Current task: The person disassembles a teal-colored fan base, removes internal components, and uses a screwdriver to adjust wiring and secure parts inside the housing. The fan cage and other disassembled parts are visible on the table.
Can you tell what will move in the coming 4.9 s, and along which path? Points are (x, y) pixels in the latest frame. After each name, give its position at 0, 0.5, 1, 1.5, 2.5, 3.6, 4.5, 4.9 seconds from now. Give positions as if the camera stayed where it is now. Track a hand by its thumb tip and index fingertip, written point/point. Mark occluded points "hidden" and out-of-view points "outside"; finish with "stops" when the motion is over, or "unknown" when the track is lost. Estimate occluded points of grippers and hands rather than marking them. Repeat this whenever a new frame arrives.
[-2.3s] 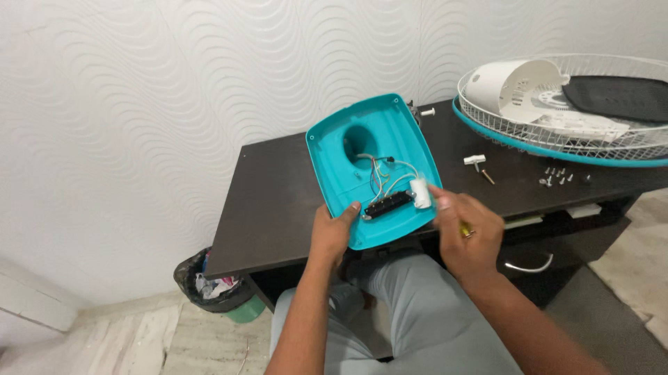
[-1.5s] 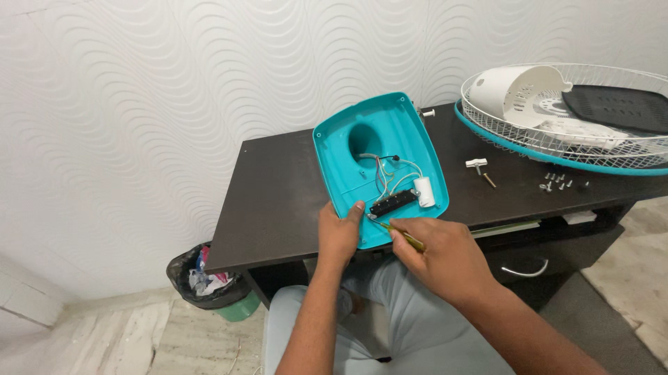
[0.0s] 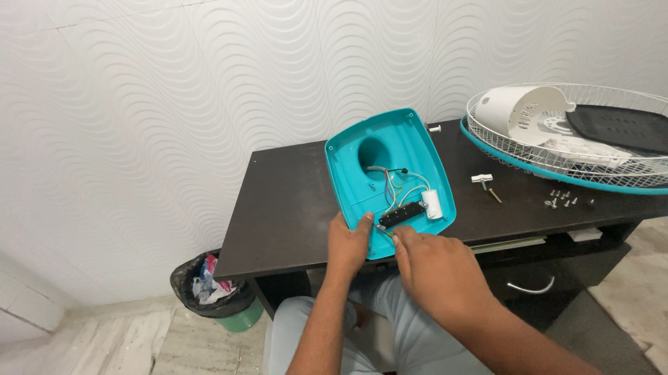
yellow screwdriver: (392, 235) (389, 233) (386, 231) (452, 217) (447, 212) (456, 200) (456, 213) (447, 190)
right hand: (396, 243)/(399, 236) (401, 262)/(395, 240) (391, 238)/(396, 241) (450, 223)/(450, 214) (452, 222)/(448, 208) (450, 207)/(448, 197) (466, 215)/(447, 211) (444, 233)/(440, 197)

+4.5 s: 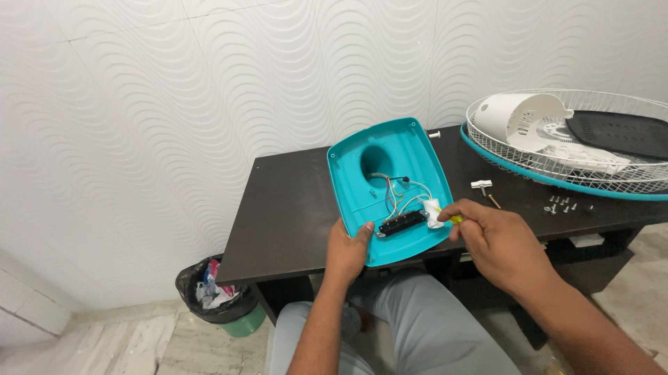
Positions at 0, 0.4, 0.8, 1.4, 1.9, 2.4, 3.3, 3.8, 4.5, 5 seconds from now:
teal fan base: (390, 191) (391, 192) (394, 196) (392, 217) (397, 216) (401, 217) (410, 215) (408, 216) (407, 214) (374, 187)
yellow screwdriver: (455, 219) (446, 195) (441, 193) (411, 180) (404, 190) (410, 193) (419, 193) (415, 190) (503, 194) (478, 205)
white cylindrical capacitor: (433, 214) (433, 214) (438, 219) (402, 199) (399, 213) (406, 213) (410, 209) (409, 207) (408, 201) (372, 178)
left hand: (369, 224)/(363, 214) (369, 225)/(362, 213) (370, 228)/(365, 218) (367, 227)/(331, 199) (362, 206)/(344, 183) (367, 213)/(356, 191) (399, 224)/(394, 218) (395, 223)/(395, 211) (389, 218)/(390, 208) (358, 197)/(357, 187)
right hand: (465, 220)/(446, 216) (443, 238)/(439, 202) (442, 237)/(434, 200) (399, 221)/(398, 180) (398, 232)/(395, 196) (403, 233)/(404, 194) (405, 231)/(408, 192) (403, 230)/(404, 189) (491, 213)/(489, 195) (480, 215)/(486, 202)

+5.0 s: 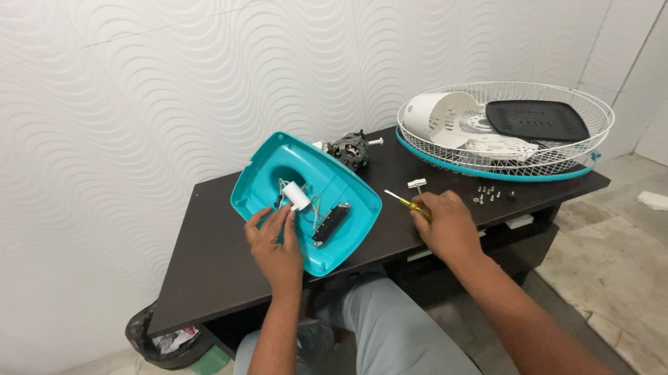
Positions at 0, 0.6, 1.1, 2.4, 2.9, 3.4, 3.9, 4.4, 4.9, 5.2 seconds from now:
teal fan base: (307, 202) (296, 198) (289, 197) (298, 195) (296, 194) (306, 200) (305, 197) (326, 197) stops
white cylindrical capacitor: (296, 196) (287, 200) (281, 201) (289, 203) (294, 204) (297, 205) (303, 205) (313, 209) stops
small metal screw: hidden hidden hidden hidden (368, 230) hidden hidden hidden (330, 231) (331, 226)
left hand: (292, 215)/(289, 205) (291, 216)/(286, 213) (288, 216)/(283, 213) (295, 216)/(279, 208) (297, 221)/(290, 193) (301, 222)/(297, 197) (305, 219)/(305, 197) (322, 214)/(313, 199) (319, 213)/(313, 198) (316, 213)/(311, 198)
right hand: (414, 214)/(418, 201) (518, 199)/(516, 193) (503, 205)/(507, 196) (484, 208)/(489, 209) (371, 235)/(369, 226) (318, 255)/(315, 247) (323, 257)/(323, 251) (355, 240)/(353, 236) (337, 231)/(335, 228) (337, 228)/(336, 225)

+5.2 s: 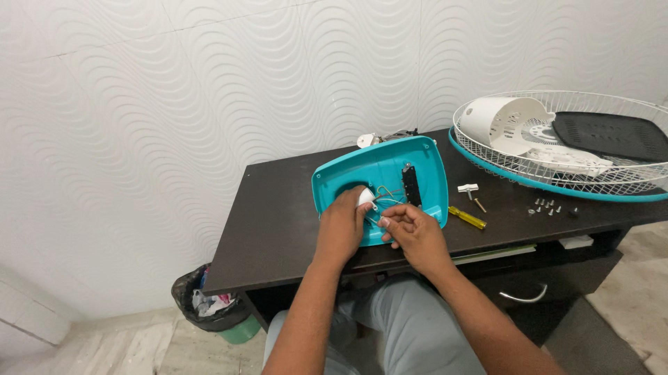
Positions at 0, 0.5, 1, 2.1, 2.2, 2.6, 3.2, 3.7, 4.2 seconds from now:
small metal screw: (380, 219) (378, 219) (378, 215) hidden hidden (495, 214) stops
right hand: (386, 221)/(384, 218) (386, 220)/(384, 217) (381, 218)/(381, 215) (501, 218)/(501, 210) (502, 217)/(500, 211) (542, 203)/(542, 197) (540, 210)/(542, 200) (510, 201)/(514, 200) (377, 219)/(374, 210)

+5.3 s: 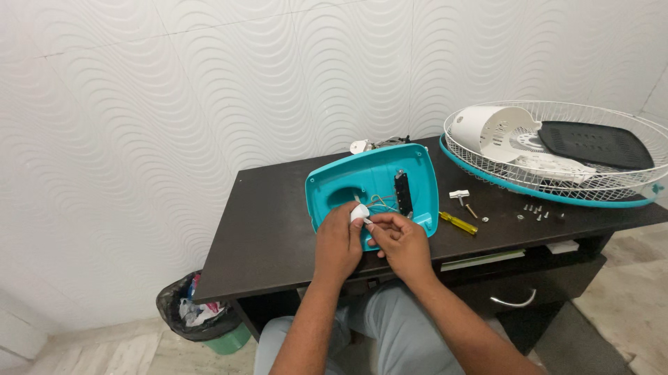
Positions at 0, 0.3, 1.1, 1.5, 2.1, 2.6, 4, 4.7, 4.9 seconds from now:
left hand: (359, 218)/(356, 205) (358, 215)/(357, 203) (359, 214)/(358, 199) (360, 217)/(348, 200) (361, 214)/(313, 191) (368, 225)/(318, 193) (372, 240)/(360, 204) (368, 234)/(357, 203) (369, 235)/(357, 203)
right hand: (370, 226)/(369, 221) (369, 226)/(369, 223) (371, 223)/(371, 221) (373, 220)/(372, 221) (374, 219)/(374, 218) (376, 220)/(378, 216) (376, 220)/(379, 213) (447, 216)/(448, 202) (446, 230)/(452, 216)

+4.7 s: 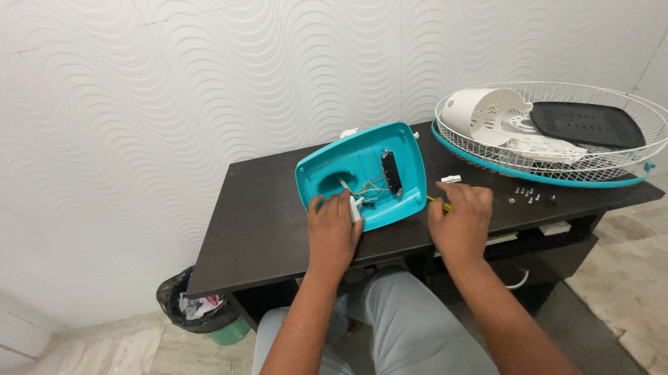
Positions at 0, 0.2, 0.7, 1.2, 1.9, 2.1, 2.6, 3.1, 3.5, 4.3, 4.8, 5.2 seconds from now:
yellow screwdriver: (443, 205) (439, 204) (419, 204) (388, 223) (378, 209) (383, 211) (386, 217) (385, 219) (386, 219) (382, 222) (381, 219) (384, 216)
right hand: (439, 200)/(440, 185) (440, 214)/(445, 199) (422, 212)/(425, 207) (384, 225)/(385, 210) (382, 209)/(387, 212) (393, 209)/(393, 204) (384, 223)/(392, 213) (381, 224)/(388, 216) (381, 222)/(390, 215) (381, 229)/(378, 222) (384, 229)/(383, 214) (387, 223)/(385, 209)

